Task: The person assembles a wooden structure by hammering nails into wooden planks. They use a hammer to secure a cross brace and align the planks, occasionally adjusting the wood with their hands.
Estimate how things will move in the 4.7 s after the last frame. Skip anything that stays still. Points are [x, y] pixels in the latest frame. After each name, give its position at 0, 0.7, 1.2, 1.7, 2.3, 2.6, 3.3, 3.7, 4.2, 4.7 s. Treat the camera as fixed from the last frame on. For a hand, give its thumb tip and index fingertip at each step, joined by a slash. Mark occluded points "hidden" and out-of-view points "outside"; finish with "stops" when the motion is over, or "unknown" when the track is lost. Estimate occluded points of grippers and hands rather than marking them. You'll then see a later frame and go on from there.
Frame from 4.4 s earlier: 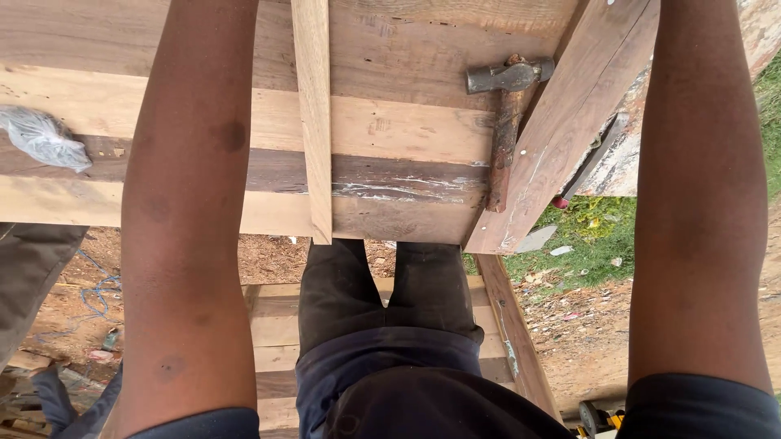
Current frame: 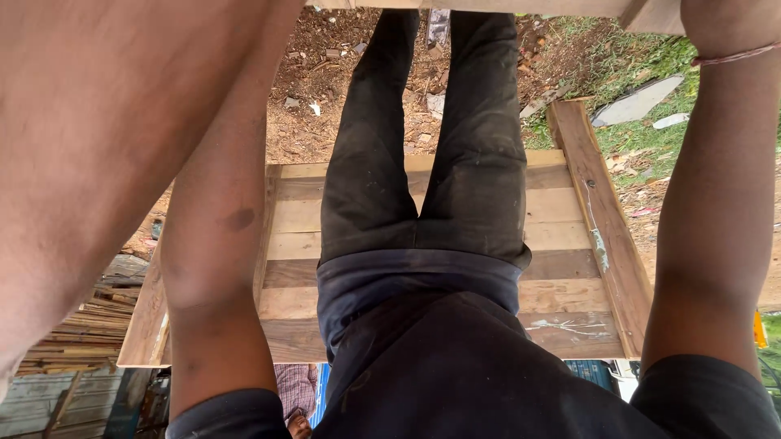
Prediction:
light wooden cross brace strip: hidden hidden [136, 81] [136, 81] [160, 98] [47, 55] outside outside outside outside

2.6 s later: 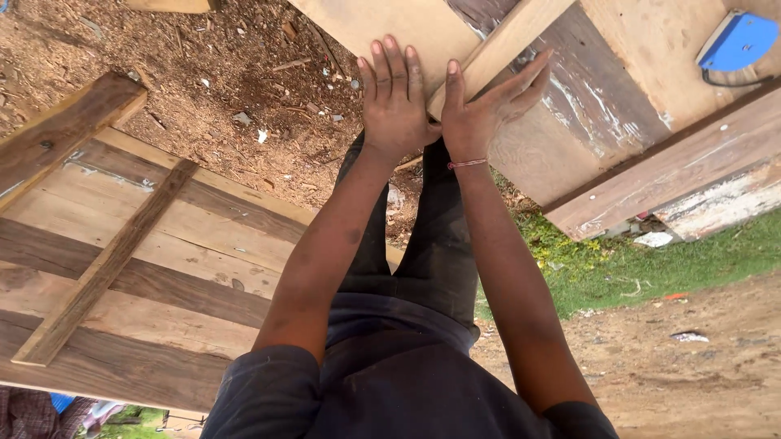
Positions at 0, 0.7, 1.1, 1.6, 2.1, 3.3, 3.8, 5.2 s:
light wooden cross brace strip: [519, 30] outside outside outside outside outside outside outside
left hand: [446, 111]/[404, 50] [452, 136]/[432, 40] [447, 129]/[431, 34] [438, 132]/[435, 30] [444, 126]/[444, 34] [448, 128]/[448, 33] [449, 129]/[452, 32] [456, 119]/[455, 12]
right hand: [453, 68]/[545, 58] [472, 35]/[548, 22] [463, 26]/[531, 8] [459, 25]/[527, 5] [471, 27]/[538, 11] [466, 27]/[537, 8] [472, 23]/[543, 6] [471, 20]/outside

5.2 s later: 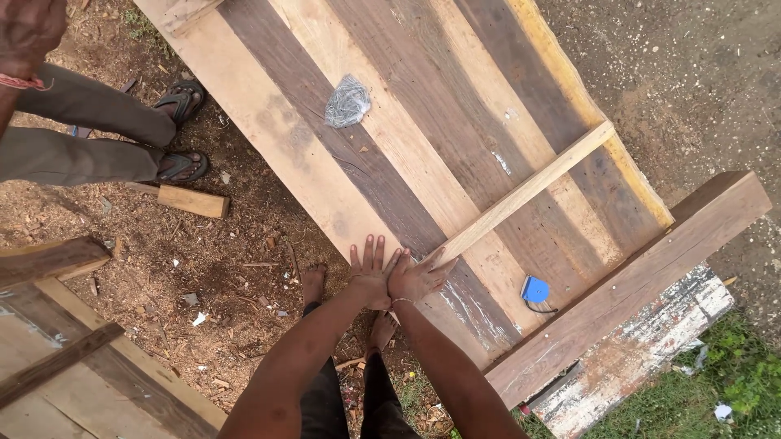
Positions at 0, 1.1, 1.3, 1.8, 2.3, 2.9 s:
light wooden cross brace strip: [519, 198] [470, 245] [468, 250] [463, 246] [479, 228] [472, 228]
left hand: [393, 307]/[399, 247] [386, 313]/[399, 256] [386, 311]/[399, 256] [391, 308]/[398, 254] [378, 312]/[391, 254] [374, 308]/[382, 253]

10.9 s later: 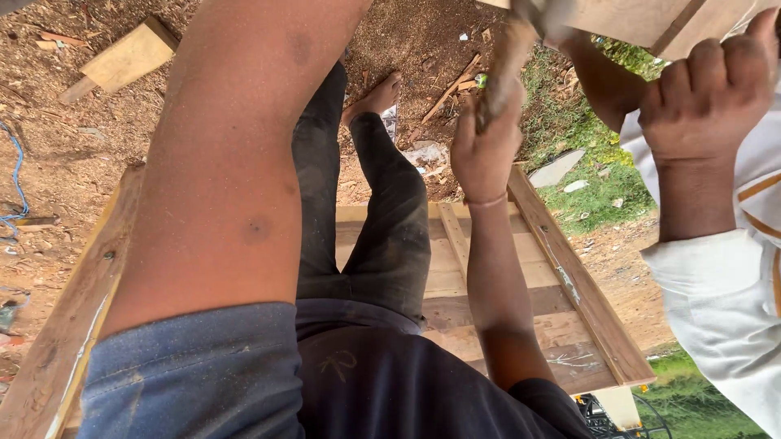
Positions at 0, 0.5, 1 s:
ball-peen hammer: [511, 59] [497, 136] [467, 162]
right hand: [483, 100]/[525, 74] [449, 177]/[462, 155] [430, 195]/[439, 173]

